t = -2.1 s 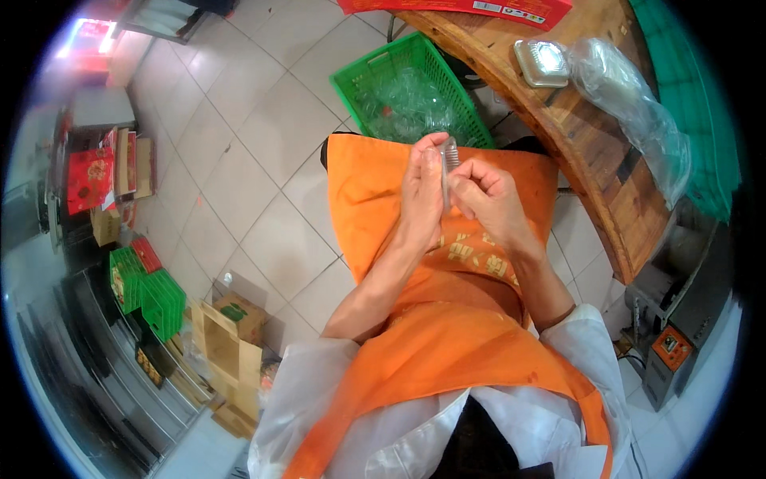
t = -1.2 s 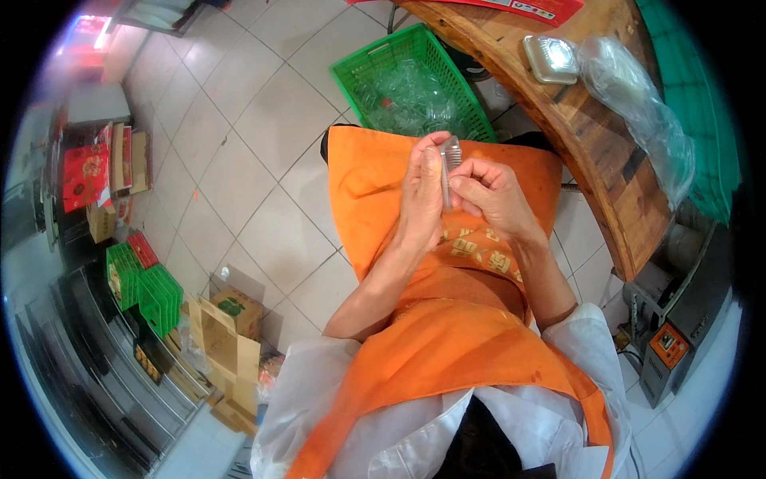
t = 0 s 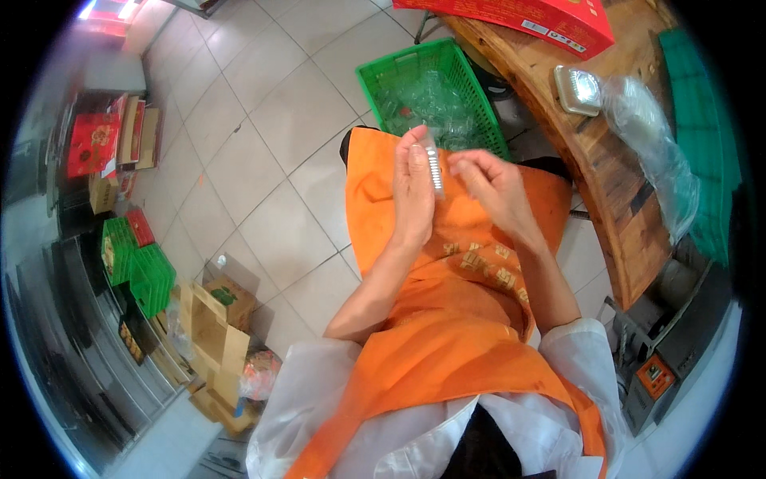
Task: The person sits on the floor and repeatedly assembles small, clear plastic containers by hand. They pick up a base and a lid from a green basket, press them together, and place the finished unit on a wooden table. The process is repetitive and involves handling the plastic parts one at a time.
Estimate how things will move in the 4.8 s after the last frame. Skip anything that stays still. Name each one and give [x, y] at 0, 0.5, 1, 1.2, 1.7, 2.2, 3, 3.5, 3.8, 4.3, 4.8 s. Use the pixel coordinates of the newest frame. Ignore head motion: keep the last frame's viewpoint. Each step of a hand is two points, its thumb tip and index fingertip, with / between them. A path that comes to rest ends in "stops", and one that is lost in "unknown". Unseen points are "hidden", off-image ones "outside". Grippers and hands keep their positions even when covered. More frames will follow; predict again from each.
stack of clear plastic lids: [430, 162] [453, 174] [452, 172] [450, 173] [457, 179] [452, 175] [453, 179] [455, 178] [417, 172] [441, 172] [449, 175]
clear plastic lid: hidden hidden hidden hidden hidden hidden hidden [469, 177] [469, 155] [431, 128] hidden
left hand: [414, 145]/[425, 132] [439, 157]/[451, 144] [447, 159]/[450, 143] [445, 160]/[448, 142] [447, 160]/[456, 148] [445, 162]/[448, 146] [454, 164]/[457, 151] [464, 171]/[460, 153] [415, 152]/[415, 139] [428, 155]/[436, 140] [440, 158]/[447, 144]
right hand: [467, 163]/[461, 159] [465, 191]/[457, 195] [468, 192]/[459, 193] [465, 194]/[456, 194] [468, 194]/[458, 196] [466, 196]/[457, 196] [470, 198]/[462, 201] [464, 190]/[460, 194] [491, 163]/[491, 165] [460, 187]/[451, 187] [463, 194]/[456, 196]

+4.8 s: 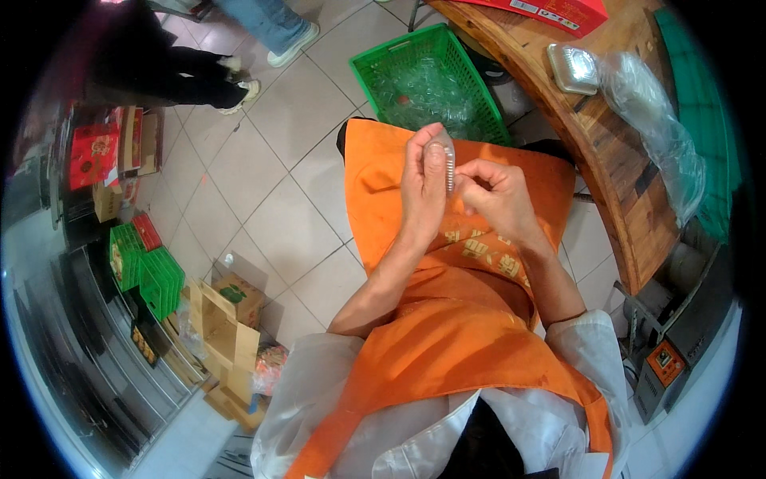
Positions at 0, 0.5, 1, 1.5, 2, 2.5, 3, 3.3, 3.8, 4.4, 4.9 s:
stack of clear plastic lids: [443, 162] [458, 169] [429, 154] [436, 159] [441, 161] [430, 160] [432, 158] [437, 159] [443, 164] [421, 156] [435, 162]
clear plastic lid: hidden [464, 165] [453, 106] hidden hidden hidden hidden hidden hidden hidden hidden
left hand: [433, 144]/[440, 130] [436, 146]/[455, 138] [408, 133]/[418, 123] [435, 145]/[433, 130] [436, 145]/[440, 132] [411, 138]/[424, 129] [420, 140]/[424, 127] [436, 146]/[434, 131] [429, 147]/[439, 136] [402, 138]/[412, 127] [432, 148]/[434, 134]
right hand: [459, 180]/[451, 182] [460, 176]/[458, 177] [486, 119]/[486, 113] [454, 178]/[448, 179] [458, 179]/[451, 181] [474, 161]/[471, 164] [454, 168]/[448, 168] [455, 181]/[449, 182] [451, 182]/[449, 182] [465, 130]/[461, 128] [452, 182]/[446, 186]

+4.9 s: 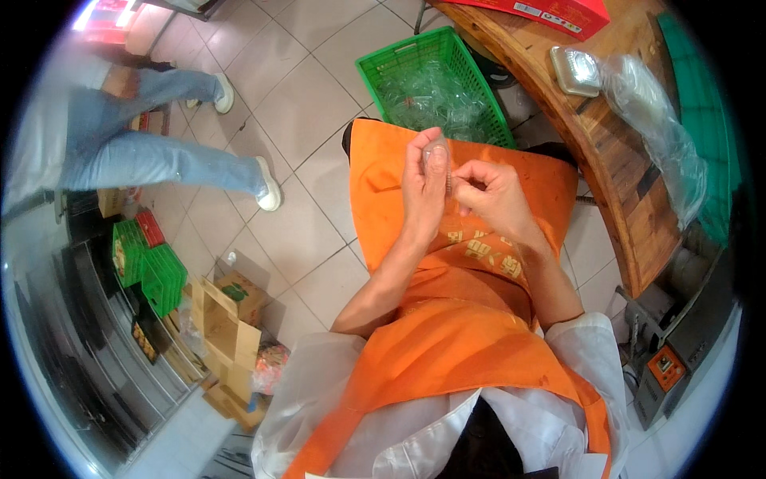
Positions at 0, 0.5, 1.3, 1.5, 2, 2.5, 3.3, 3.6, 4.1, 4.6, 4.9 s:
stack of clear plastic lids: [439, 162] [450, 165] [433, 156] [441, 158] [451, 164] [422, 155] [453, 165] [446, 162] [446, 162] [454, 166] [422, 160]
clear plastic lid: hidden hidden hidden hidden [459, 159] [451, 93] hidden hidden hidden hidden hidden
left hand: [436, 147]/[439, 134] [434, 147]/[450, 140] [415, 140]/[424, 127] [430, 142]/[433, 127] [431, 144]/[452, 137] [398, 134]/[413, 126] [431, 145]/[452, 137] [431, 143]/[442, 131] [437, 147]/[440, 131] [432, 144]/[453, 138] [408, 139]/[422, 128]
right hand: [456, 181]/[450, 185] [459, 178]/[455, 183] [450, 169]/[442, 167] [455, 176]/[449, 177] [460, 175]/[455, 180] [478, 111]/[476, 112] [459, 177]/[452, 183] [459, 182]/[452, 187] [458, 184]/[453, 186] [459, 181]/[455, 187] [477, 162]/[475, 165]

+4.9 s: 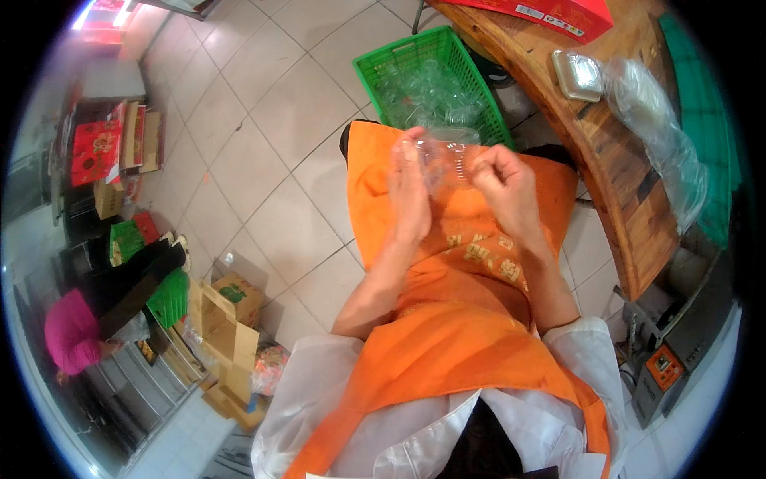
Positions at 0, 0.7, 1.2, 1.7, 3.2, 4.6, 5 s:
stack of clear plastic lids: [421, 164] [438, 163] [446, 172] [444, 166] hidden hidden hidden
stack of clear plastic lids: [578, 75] [578, 75] [578, 75] [578, 75] [552, 129] [452, 192] [459, 189]
left hand: [408, 143]/[422, 131] [422, 148]/[432, 133] [421, 147]/[448, 140] [443, 154]/[441, 140] [554, 128]/[534, 90] [459, 163]/[458, 151] [464, 168]/[467, 154]
right hand: [478, 167]/[476, 170] [450, 179]/[444, 185] [457, 180]/[450, 187] [466, 174]/[462, 172] [567, 172]/[558, 159] [472, 204]/[462, 207] [470, 194]/[462, 200]

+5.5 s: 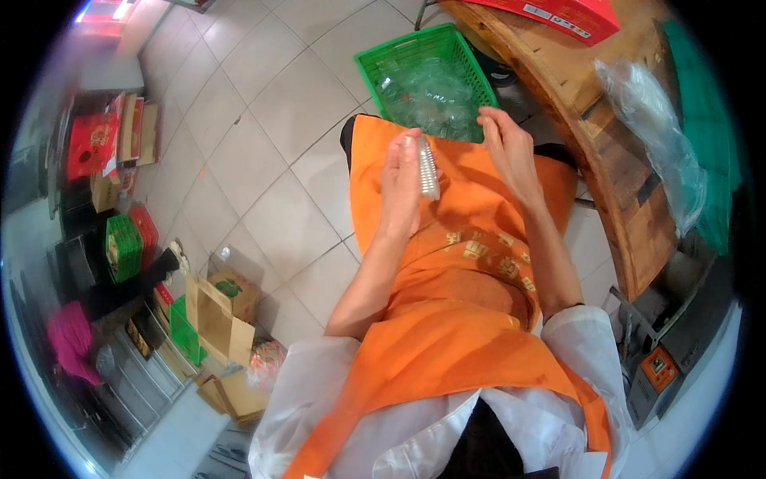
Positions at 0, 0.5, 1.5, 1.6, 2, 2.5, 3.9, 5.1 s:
stack of clear plastic lids: [425, 168] [439, 177] [436, 175] [440, 177] [447, 181] [451, 183] [443, 179] [435, 174]
left hand: [407, 139]/[415, 133] [438, 152]/[439, 142] [433, 147]/[432, 139] [442, 149]/[437, 139] [446, 155]/[448, 146] [443, 154]/[453, 149] [446, 154]/[444, 144] [433, 147]/[431, 138]
right hand: [483, 125]/[477, 123] [458, 189]/[449, 191] [456, 177]/[449, 180] [459, 185]/[452, 189] [465, 189]/[456, 193] [466, 188]/[458, 195] [461, 193]/[455, 198] [455, 185]/[448, 188]

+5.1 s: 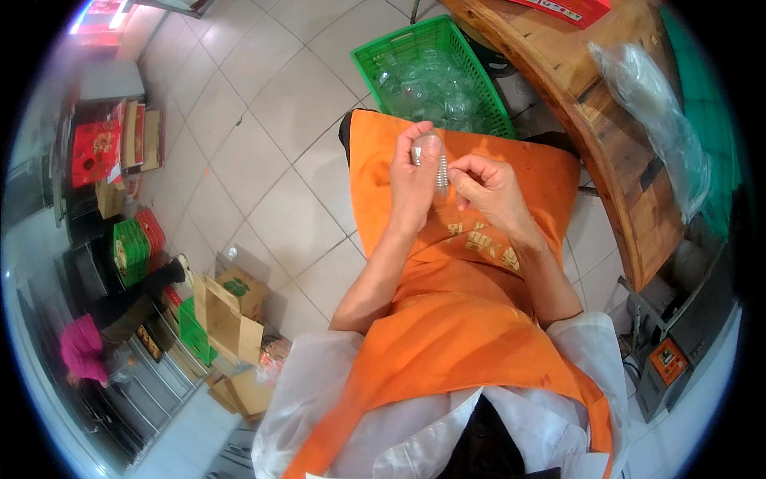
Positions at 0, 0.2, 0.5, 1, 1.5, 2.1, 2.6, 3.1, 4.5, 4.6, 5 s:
stack of clear plastic lids: [432, 163] [439, 165] [447, 169] [424, 157] [442, 165] [415, 157] [436, 165] [441, 171] [437, 166] [440, 167] [449, 171]
clear plastic lid: hidden hidden hidden hidden hidden [467, 135] [411, 84] hidden hidden hidden hidden
left hand: [430, 136]/[429, 128] [442, 141]/[439, 131] [439, 140]/[449, 133] [404, 127]/[417, 123] [441, 141]/[442, 132] [398, 129]/[415, 125] [435, 141]/[434, 133] [447, 149]/[440, 137] [435, 141]/[435, 130] [442, 142]/[439, 131] [440, 142]/[450, 135]
right hand: [454, 174]/[447, 178] [459, 179]/[452, 182] [461, 178]/[457, 181] [486, 107]/[483, 104] [461, 180]/[455, 184] [484, 143]/[480, 150] [458, 172]/[450, 172] [465, 188]/[455, 190] [457, 181]/[450, 183] [460, 182]/[452, 184] [461, 181]/[456, 185]

